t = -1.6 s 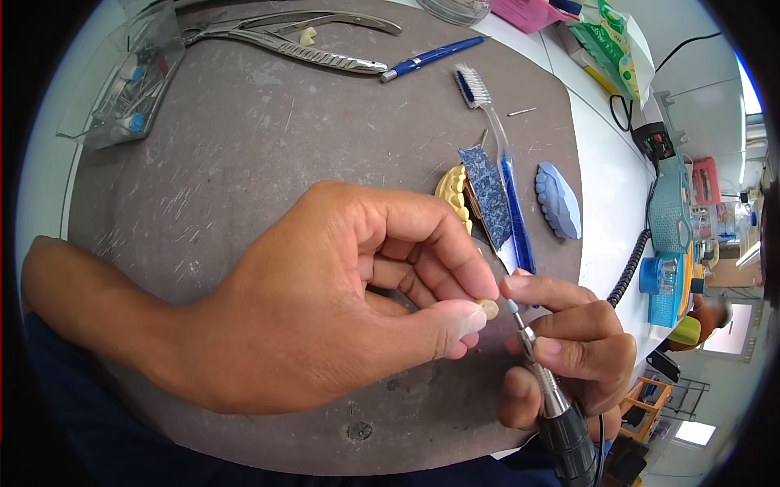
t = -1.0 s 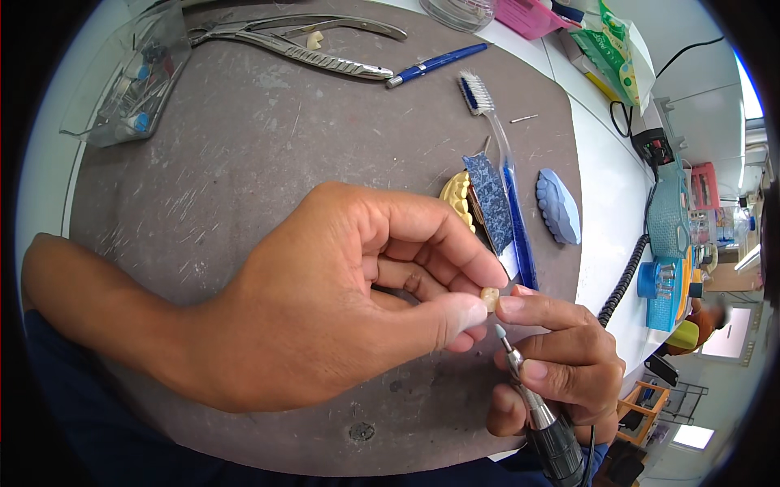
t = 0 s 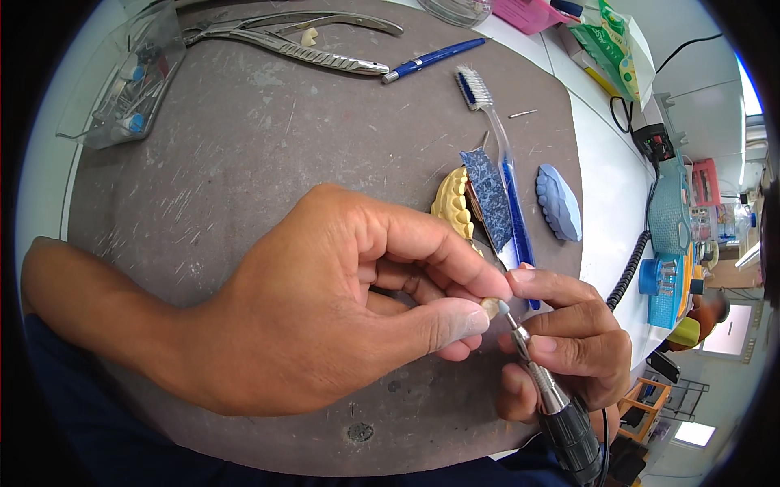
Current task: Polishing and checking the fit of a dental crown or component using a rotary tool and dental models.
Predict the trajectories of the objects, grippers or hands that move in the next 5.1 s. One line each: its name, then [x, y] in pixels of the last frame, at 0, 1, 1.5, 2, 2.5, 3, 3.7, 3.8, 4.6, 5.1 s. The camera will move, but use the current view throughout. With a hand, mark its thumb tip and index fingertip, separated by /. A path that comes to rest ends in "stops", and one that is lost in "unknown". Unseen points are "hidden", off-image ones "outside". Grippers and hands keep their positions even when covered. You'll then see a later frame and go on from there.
black and silver rotary handpiece: [561, 416] [559, 417] [562, 415] [561, 419] [557, 417] [568, 415] [560, 434] [559, 433] [564, 415] [562, 418]
right hand: [475, 376]/[522, 345] [474, 373]/[521, 343] [478, 366]/[527, 342] [477, 372]/[525, 342] [471, 374]/[517, 344] [485, 368]/[533, 343] [479, 387]/[527, 362] [477, 390]/[524, 364] [479, 370]/[529, 340] [477, 373]/[524, 344]

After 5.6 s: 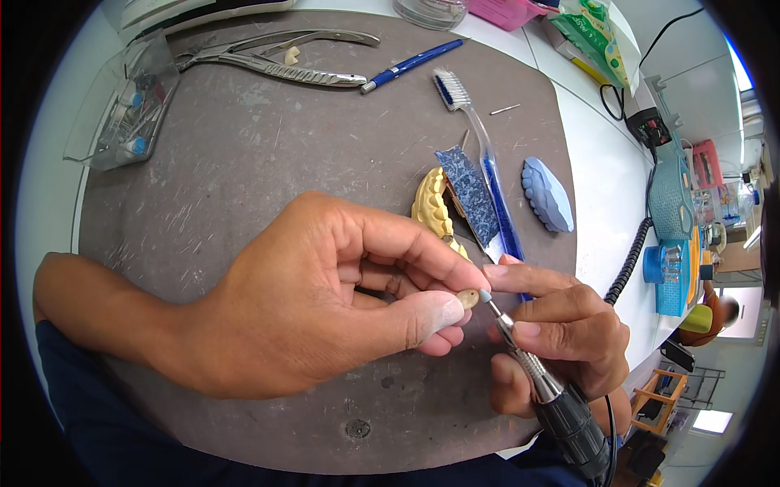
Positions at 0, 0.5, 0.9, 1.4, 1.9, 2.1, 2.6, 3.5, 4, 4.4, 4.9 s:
black and silver rotary handpiece: [557, 403] [552, 409] [556, 405] [552, 415] [558, 405] [554, 404] [561, 415] [548, 417] [555, 412] [544, 416] [546, 410]
left hand: [446, 311]/[463, 288] [446, 309]/[460, 287] [444, 317]/[463, 288] [445, 322]/[462, 294] [455, 304]/[469, 284] [456, 302]/[471, 285] [454, 303]/[469, 283] [454, 310]/[465, 285] [450, 293]/[466, 273] stops
right hand: [471, 359]/[512, 328] [468, 363]/[507, 333] [469, 363]/[514, 332] [466, 373]/[505, 345] [470, 362]/[516, 327] [469, 360]/[513, 328] [473, 373]/[519, 341] [463, 377]/[505, 340] [465, 374]/[512, 334] [464, 370]/[508, 339] [462, 370]/[505, 334]

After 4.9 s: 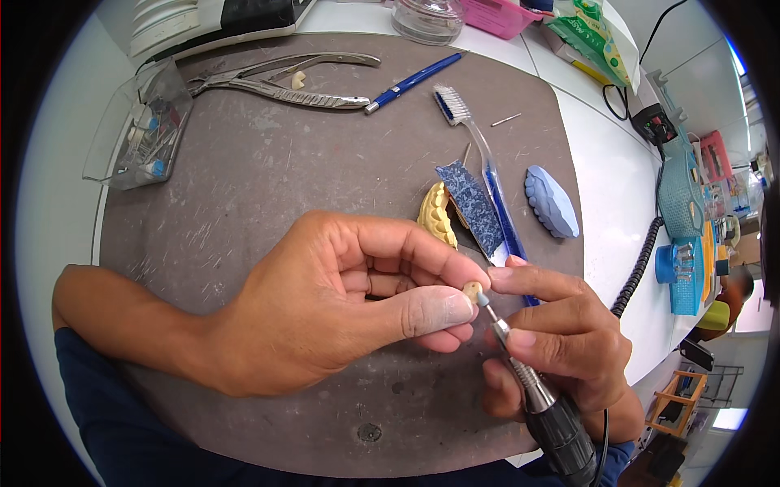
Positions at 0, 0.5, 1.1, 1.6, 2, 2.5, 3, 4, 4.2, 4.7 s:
small ivory dental crown: [472, 291] [472, 294] [467, 308] [474, 315] [480, 314] [476, 313] [474, 301] stops
black and silver rotary handpiece: [548, 413] [556, 411] [576, 386] [582, 353] [573, 384] [599, 366] [581, 396] [564, 409] stops
left hand: [453, 305]/[468, 281] [453, 305]/[468, 281] [458, 324]/[460, 293] [451, 331]/[459, 302] [454, 323]/[455, 292] [456, 328]/[482, 289] [459, 303]/[480, 285] [459, 304]/[474, 289] stops
right hand: [468, 374]/[506, 339] [469, 372]/[509, 339] [474, 348]/[521, 311] [481, 319]/[530, 284] [483, 327]/[522, 315] [531, 354]/[553, 276] [493, 359]/[547, 325] [478, 363]/[526, 338] [477, 365]/[524, 338] unknown

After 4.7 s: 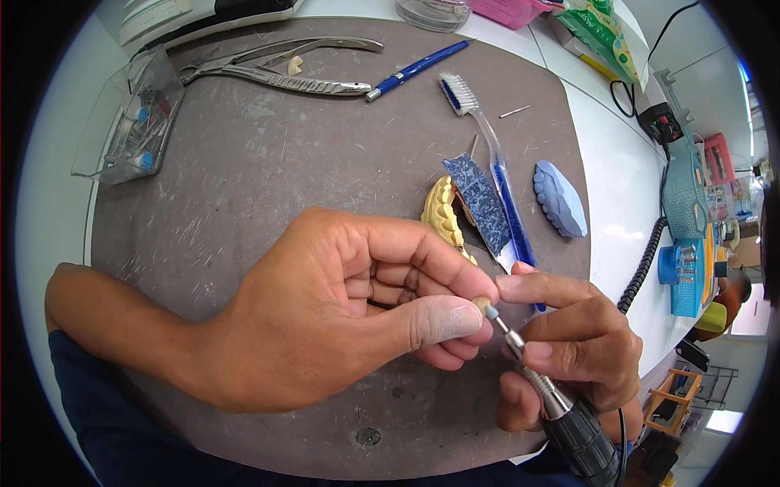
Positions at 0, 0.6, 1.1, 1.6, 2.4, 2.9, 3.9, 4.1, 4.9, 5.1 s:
small ivory dental crown: [480, 306] [479, 305] [479, 306] [477, 299] [478, 294] [478, 288] [482, 307] stops
black and silver rotary handpiece: [568, 418] [565, 420] [565, 417] [571, 422] [559, 433] [551, 436] [568, 415] [565, 416] [562, 418] [559, 422]
left hand: [465, 311]/[477, 290] [468, 311]/[477, 290] [463, 310]/[478, 289] [463, 308]/[474, 281] [461, 292]/[471, 275] [456, 299]/[462, 266] [461, 317]/[484, 289] [462, 321]/[482, 294] [462, 329]/[477, 300] unknown

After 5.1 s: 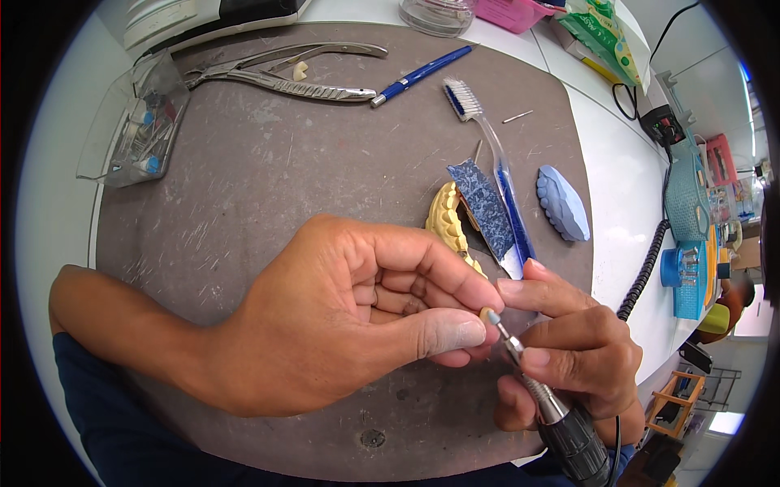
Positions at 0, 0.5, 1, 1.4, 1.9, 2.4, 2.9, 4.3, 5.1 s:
black and silver rotary handpiece: [561, 424] [560, 423] [565, 417] [558, 424] [560, 421] [563, 420] [576, 412] [598, 369] [592, 370]
right hand: [484, 385]/[522, 359] [481, 389]/[521, 360] [483, 386]/[521, 346] [475, 392]/[520, 362] [479, 380]/[516, 353] [479, 388]/[520, 351] [491, 370]/[542, 334] [495, 330]/[540, 306] [490, 335]/[542, 309]

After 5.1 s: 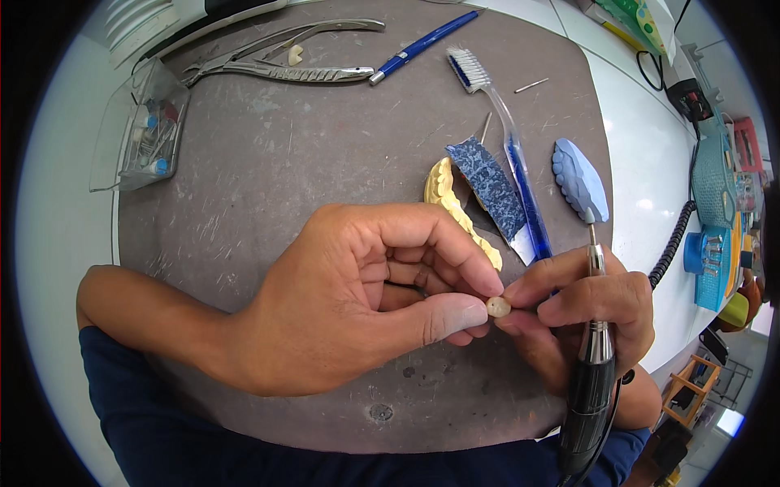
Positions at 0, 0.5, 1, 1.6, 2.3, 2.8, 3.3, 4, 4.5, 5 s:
small ivory dental crown: [497, 307] [496, 308] [496, 307] [478, 300] [473, 293] [476, 286] [474, 334] [347, 285] hidden hidden
black and silver rotary handpiece: [594, 370] [592, 371] [593, 372] [698, 308] [618, 164] [612, 161] [613, 160] [732, 285] hidden [683, 211]
left hand: [469, 319]/[480, 281] [468, 323]/[483, 280] [465, 322]/[482, 281] [458, 318]/[478, 275] [458, 313]/[476, 270] [459, 303]/[489, 264] [440, 326]/[477, 311] [330, 223]/[368, 141] [677, 434]/[713, 361] [556, 269]/[575, 202]
right hand: [497, 319]/[546, 303] [494, 321]/[539, 304] [499, 319]/[545, 305] [693, 240]/[591, 217] [616, 185]/[628, 141] [613, 182]/[626, 142] [634, 206]/[613, 164] [728, 298]/[749, 247] unknown

